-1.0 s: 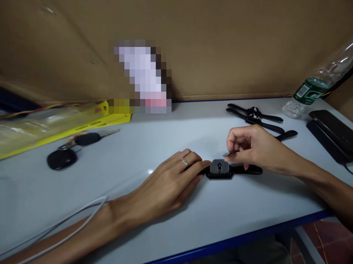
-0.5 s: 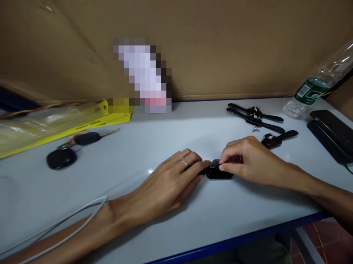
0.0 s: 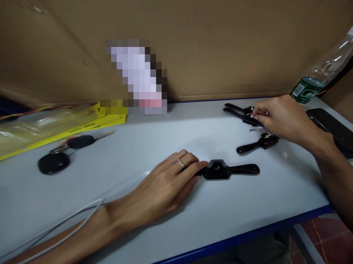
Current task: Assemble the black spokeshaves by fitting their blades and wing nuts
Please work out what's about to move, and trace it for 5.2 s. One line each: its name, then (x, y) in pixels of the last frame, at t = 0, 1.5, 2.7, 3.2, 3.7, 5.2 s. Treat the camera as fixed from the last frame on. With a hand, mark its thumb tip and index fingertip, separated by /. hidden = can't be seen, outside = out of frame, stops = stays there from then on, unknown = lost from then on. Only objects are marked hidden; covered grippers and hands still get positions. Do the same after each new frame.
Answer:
silver wing nut: (254, 129) (208, 164) (215, 162) (215, 165) (212, 165) hidden
left hand: (196, 173)/(208, 166) (196, 172)/(208, 168) (193, 172)/(206, 172) stops

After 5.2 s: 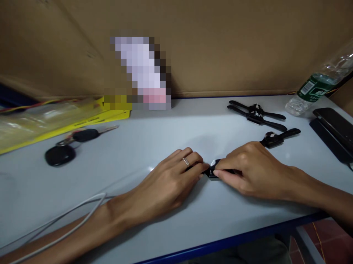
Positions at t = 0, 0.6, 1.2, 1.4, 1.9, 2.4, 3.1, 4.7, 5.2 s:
black spokeshave: (218, 172) (217, 168) (217, 168) (217, 168) (216, 167) (215, 167) (213, 170) (218, 166) (198, 133)
black spokeshave: (256, 110) (256, 110) (256, 110) (256, 110) (256, 110) (256, 110) (256, 110) (256, 110) (266, 111)
black cap plate: (217, 167) (217, 165) (217, 165) (216, 165) (216, 164) (215, 163) hidden (217, 162) (197, 130)
silver wing nut: hidden (215, 162) (215, 162) (215, 161) (215, 161) (215, 160) hidden (216, 160) (196, 128)
silver wing nut: hidden hidden hidden hidden hidden hidden hidden (259, 107) (268, 108)
left hand: (196, 170)/(209, 170) (200, 172)/(213, 157) (200, 170)/(209, 161) (201, 171)/(208, 161) (201, 170)/(208, 161) (201, 170)/(208, 161) (201, 171)/(207, 163) (197, 169)/(204, 167) (183, 139)/(187, 136)
right hand: (221, 167)/(228, 178) (240, 165)/(224, 160) (240, 163)/(229, 163) (240, 162)/(235, 167) (235, 165)/(228, 166) (230, 167)/(220, 169) (218, 160)/(221, 165) unknown

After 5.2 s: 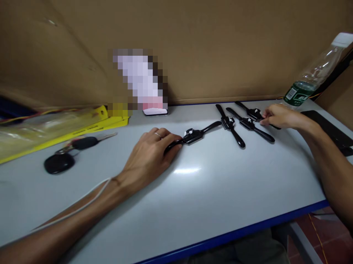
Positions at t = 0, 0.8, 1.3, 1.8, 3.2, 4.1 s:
black spokeshave: (255, 114) (210, 177) stops
silver wing nut: (256, 111) (210, 172) (208, 172) (205, 168) (210, 173) (211, 173)
black cap plate: (255, 113) (213, 176) (211, 178) (211, 178) (211, 178) hidden
left hand: (179, 143)/(183, 140) (203, 184)/(206, 168) (205, 189)/(206, 171) (205, 189)/(206, 171) (205, 189)/(203, 175) (205, 188)/(207, 171)
right hand: (261, 121)/(265, 122) (222, 173)/(230, 171) (215, 177)/(215, 175) (222, 172)/(208, 179) (217, 176)/(220, 184) (210, 177)/(217, 177)

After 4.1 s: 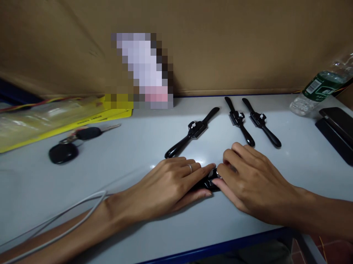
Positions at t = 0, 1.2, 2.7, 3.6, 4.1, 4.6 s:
black spokeshave: (258, 120) (258, 120) (258, 120) (261, 120) (261, 120) (237, 168)
black spokeshave: (217, 180) (216, 181) (220, 177) (212, 146) (211, 139) (211, 139)
silver wing nut: (218, 174) hidden (246, 185) stops
black cap plate: hidden hidden (222, 152) (241, 136) stops
gray slotted blade: hidden hidden (221, 166) (233, 145) stops
black cap plate: (259, 118) (259, 118) (259, 118) (262, 119) (263, 118) (238, 164)
silver wing nut: (261, 117) (261, 117) (261, 117) (263, 116) (264, 116) (239, 160)
left hand: (211, 190)/(213, 170) (212, 191)/(208, 177) (211, 186)/(201, 178) (201, 170)/(211, 152) (216, 220)/(232, 179) (188, 193)/(205, 179)
right hand: (218, 178)/(224, 178) (216, 180)/(218, 184) (219, 153)/(235, 159) (272, 129)/(273, 130) (269, 129)/(274, 132) (255, 180)/(265, 177)

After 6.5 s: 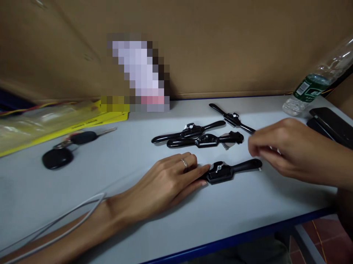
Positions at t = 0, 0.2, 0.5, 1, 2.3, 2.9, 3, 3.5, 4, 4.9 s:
silver wing nut: (259, 169) (258, 162) (257, 154) (231, 149) (231, 149) (231, 149) (231, 149) (231, 149) (231, 149) hidden
left hand: (204, 179)/(209, 168) (203, 180)/(209, 169) (203, 178)/(209, 167) (202, 178)/(210, 168) (205, 183)/(210, 173) (205, 182)/(210, 173) (205, 183)/(210, 173) (205, 182)/(210, 173) (205, 182)/(210, 174) (205, 183)/(207, 178)
right hand: (262, 151)/(260, 163) (270, 169)/(259, 183) (274, 150)/(259, 153) (269, 139)/(252, 137) (224, 172)/(219, 175) (234, 167)/(226, 173) (233, 173)/(225, 179) (236, 162)/(232, 172) (225, 171)/(219, 175) (214, 180)/(219, 181)

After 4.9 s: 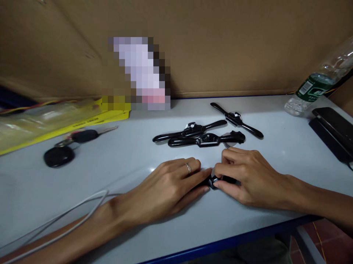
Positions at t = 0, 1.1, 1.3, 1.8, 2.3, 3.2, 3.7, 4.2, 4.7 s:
black spokeshave: (234, 119) (234, 119) (234, 119) (234, 119) (234, 119) (251, 114) (222, 178) stops
black spokeshave: (218, 179) (222, 179) (222, 179) (222, 179) (222, 175) (201, 140) stops
gray slotted blade: hidden (221, 177) (221, 177) (222, 168) (229, 150) stops
black cap plate: hidden (222, 165) (221, 167) (220, 157) (228, 120) stops
silver wing nut: hidden (222, 169) (222, 168) (225, 157) (241, 145) hidden hidden hidden hidden
left hand: (207, 183)/(209, 178) (207, 184)/(212, 174) (207, 184)/(212, 174) (208, 184)/(212, 174) (206, 179)/(211, 169) (187, 144)/(189, 132) (206, 183)/(210, 167) (208, 187)/(212, 172) (207, 184)/(213, 172)
right hand: (216, 180)/(221, 181) (220, 168)/(223, 167) (221, 171)/(223, 171) (220, 161)/(227, 163) (245, 123)/(245, 122) (259, 124)/(259, 124) (243, 180)/(245, 181) (234, 169)/(223, 175) (237, 164)/(228, 173)

